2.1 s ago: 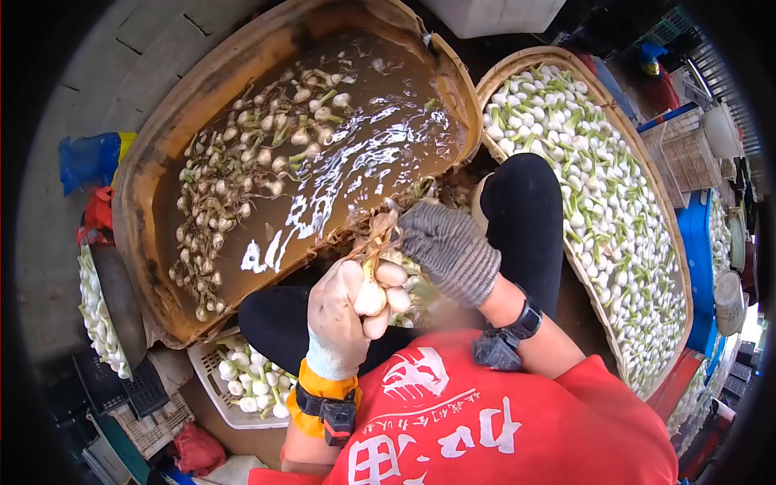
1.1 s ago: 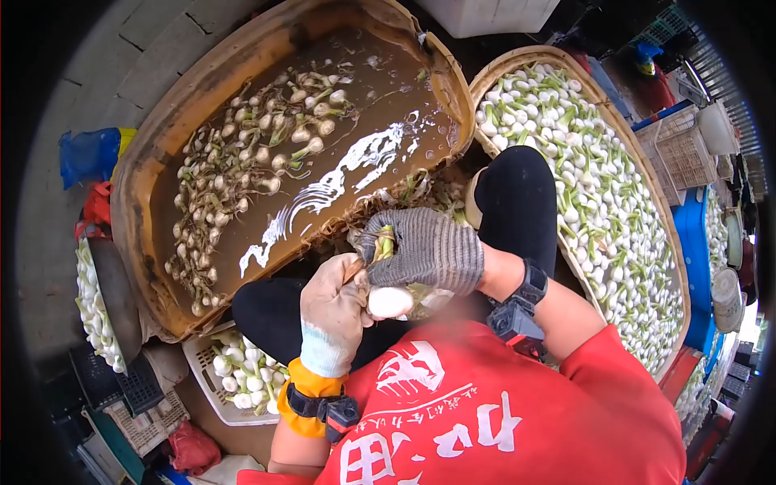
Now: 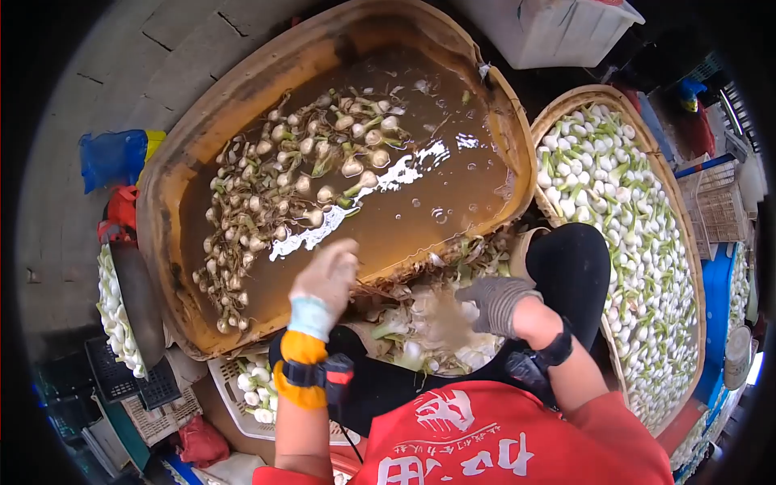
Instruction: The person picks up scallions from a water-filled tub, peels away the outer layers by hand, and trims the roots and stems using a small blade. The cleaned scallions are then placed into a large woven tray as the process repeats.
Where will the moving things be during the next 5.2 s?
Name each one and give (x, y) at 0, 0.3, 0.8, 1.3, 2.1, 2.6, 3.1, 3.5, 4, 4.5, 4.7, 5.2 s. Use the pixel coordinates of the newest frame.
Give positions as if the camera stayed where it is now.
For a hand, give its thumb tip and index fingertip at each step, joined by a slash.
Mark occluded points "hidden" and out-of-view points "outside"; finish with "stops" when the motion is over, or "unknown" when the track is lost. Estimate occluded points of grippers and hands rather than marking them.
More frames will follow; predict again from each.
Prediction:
small trimming knife: hidden hidden (448, 240) (453, 288) hidden hidden hidden hidden (432, 229) (443, 279) (448, 302) (448, 298)
white scallion bulb with green stem: hidden hidden (351, 256) (401, 328) (412, 405) (427, 394) hidden hidden hidden hidden hidden hidden
large white scallion bulb with green stem: hidden hidden hidden hidden hidden hidden (311, 266) (320, 243) (360, 266) (395, 347) (395, 358) (403, 422)
left hand: (348, 258)/(351, 250) (296, 206)/(305, 212) (325, 232)/(357, 223) (370, 307)/(411, 306) (398, 390)/(432, 371) (357, 360)/(374, 360) (386, 318)/(383, 295) (322, 238)/(314, 229) (389, 285)/(369, 252) (407, 336)/(392, 310) (405, 341)/(387, 318) (367, 366)/(422, 340)
right hand: (475, 317)/(469, 298) (450, 285)/(458, 272) (416, 283)/(407, 263) (421, 336)/(422, 324) (443, 342)/(444, 324) (439, 377)/(438, 346) (556, 238)/(555, 228) (471, 280)/(483, 250) (398, 276)/(389, 261) (416, 326)/(418, 311) (419, 349)/(419, 334) (461, 232)/(468, 226)

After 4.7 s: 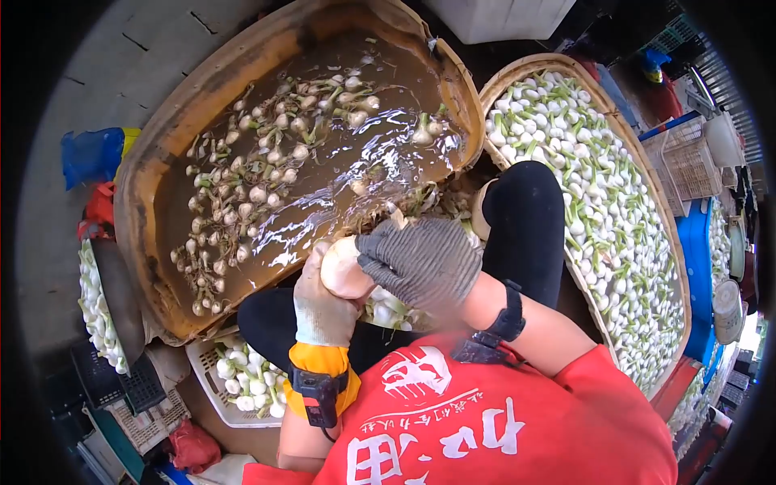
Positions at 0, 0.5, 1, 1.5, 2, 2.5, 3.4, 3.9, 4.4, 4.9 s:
small trimming knife: (395, 216) (396, 216) (397, 215) (398, 215) (458, 141) hidden hidden hidden (383, 196) hidden
large white scallion bulb with green stem: (347, 268) (353, 323) (407, 296) (408, 306) (450, 178) (295, 269) hidden hidden hidden hidden
white scallion bulb with green stem: hidden hidden hidden hidden hidden hidden hidden (302, 197) (339, 232) (360, 265)
left hand: (361, 267)/(343, 249) (317, 268)/(371, 249) (396, 272)/(411, 264) (380, 271)/(385, 264) (345, 271)/(327, 240) (259, 231)/(293, 213) (203, 259)/(211, 263) (295, 175)/(309, 182) (324, 217)/(345, 211) (356, 258)/(366, 246)
right hand: (372, 265)/(372, 252) (403, 155)/(411, 154) (386, 258)/(379, 248) (386, 274)/(389, 253) (487, 152)/(481, 150) (331, 247)/(333, 236) (394, 254)/(395, 230) (384, 233)/(378, 226) (363, 232)/(355, 220) (371, 268)/(373, 260)

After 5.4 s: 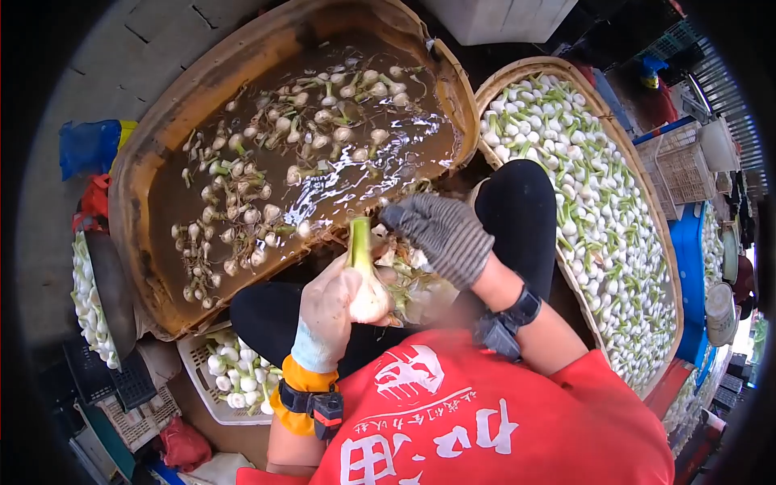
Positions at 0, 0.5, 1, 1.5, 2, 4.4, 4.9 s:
white scallion bulb with green stem: (366, 291) (402, 288) (383, 261) (343, 238) (328, 268) hidden hidden
white scallion bulb with green stem: hidden hidden hidden hidden hidden (342, 245) (357, 290)
left hand: (354, 273)/(372, 252) (327, 272)/(345, 264) (360, 250)/(381, 231) (310, 240)/(349, 216) (289, 254)/(320, 219) (315, 236)/(345, 222) (351, 277)/(369, 253)
right hand: (389, 222)/(395, 220) (401, 265)/(392, 251) (366, 213)/(362, 193) (383, 268)/(369, 251) (390, 207)/(393, 195) (359, 244)/(368, 240) (400, 210)/(403, 207)

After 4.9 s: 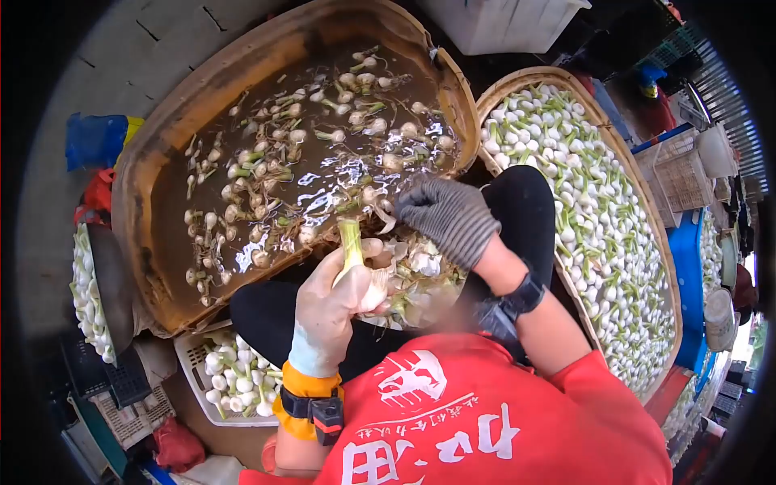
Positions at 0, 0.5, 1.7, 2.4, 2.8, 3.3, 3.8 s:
white scallion bulb with green stem: (360, 281) (377, 298) hidden hidden hidden hidden hidden
white scallion bulb with green stem: hidden hidden (314, 215) (351, 234) (357, 269) (392, 288) (445, 237)
left hand: (354, 267)/(373, 247) (350, 270)/(361, 266) (308, 210)/(320, 215) (328, 212)/(351, 232) (371, 263)/(374, 246) (367, 267)/(384, 265) (356, 270)/(329, 241)
right hand: (403, 207)/(405, 205) (363, 275)/(374, 256) (383, 221)/(389, 215) (369, 234)/(371, 226) (429, 144)/(428, 150) (372, 245)/(394, 234) (450, 224)/(445, 201)

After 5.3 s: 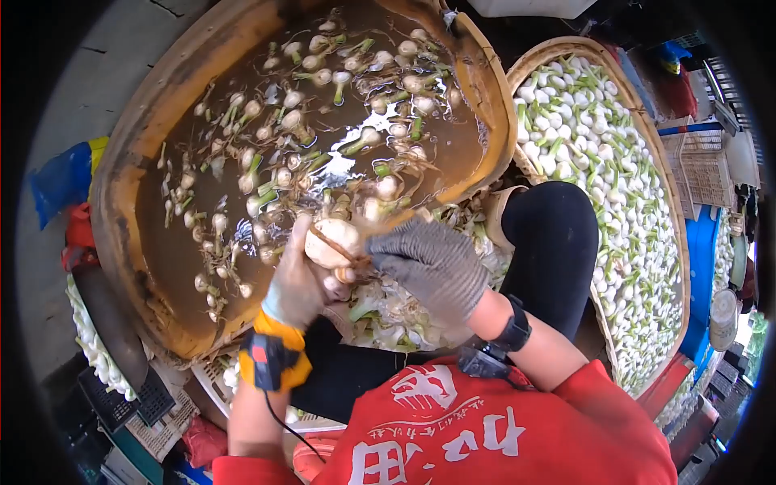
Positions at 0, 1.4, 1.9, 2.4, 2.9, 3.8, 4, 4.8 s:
small trimming knife: (359, 257) hidden hidden hidden hidden (397, 242) (406, 261) hidden
white scallion bulb with green stem: (331, 242) (401, 398) (466, 335) (255, 353) hidden hidden hidden hidden
white scallion bulb with green stem: hidden hidden hidden hidden hidden (336, 303) (357, 326) (371, 376)
left hand: (300, 218)/(345, 233) (385, 389)/(396, 358) (334, 362)/(333, 341) (268, 361)/(255, 335) (191, 250)/(202, 250) (297, 266)/(338, 270) (329, 287)/(355, 284) (360, 379)/(358, 319)
right hand: (388, 271)/(377, 253) (423, 364)/(430, 330) (484, 313)/(480, 304) (423, 310)/(423, 297) (406, 282)/(413, 246) (368, 307)/(352, 289) (381, 320)/(373, 302) (473, 189)/(469, 187)

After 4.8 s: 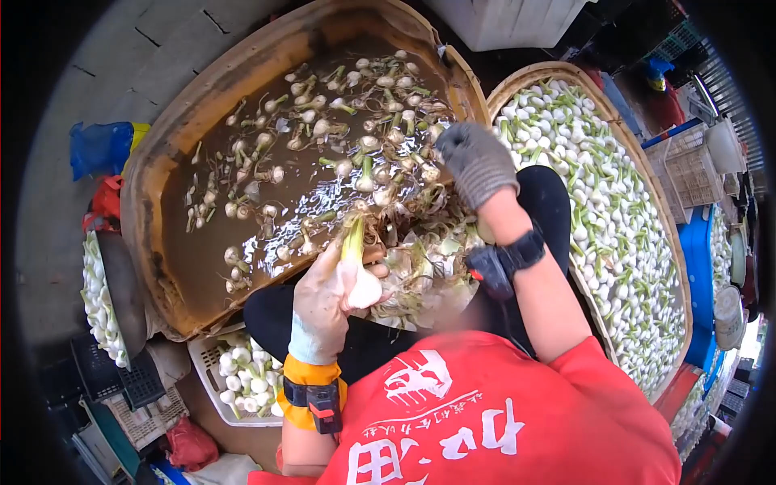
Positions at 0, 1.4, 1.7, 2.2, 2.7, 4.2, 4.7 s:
white scallion bulb with green stem: (358, 280) (218, 303) hidden hidden hidden hidden hidden
white scallion bulb with green stem: hidden hidden hidden hidden (309, 232) (396, 322) (380, 240)
left hand: (347, 265)/(353, 237) (222, 299)/(218, 289) (181, 302)/(184, 299) (262, 255)/(263, 244) (335, 242)/(312, 207) (339, 277)/(349, 272) (392, 281)/(364, 211)
right hand: (440, 144)/(439, 147) (416, 274)/(417, 259) (413, 264)/(418, 241) (388, 259)/(392, 247) (335, 231)/(323, 214) (385, 287)/(378, 278) (416, 260)/(420, 238)

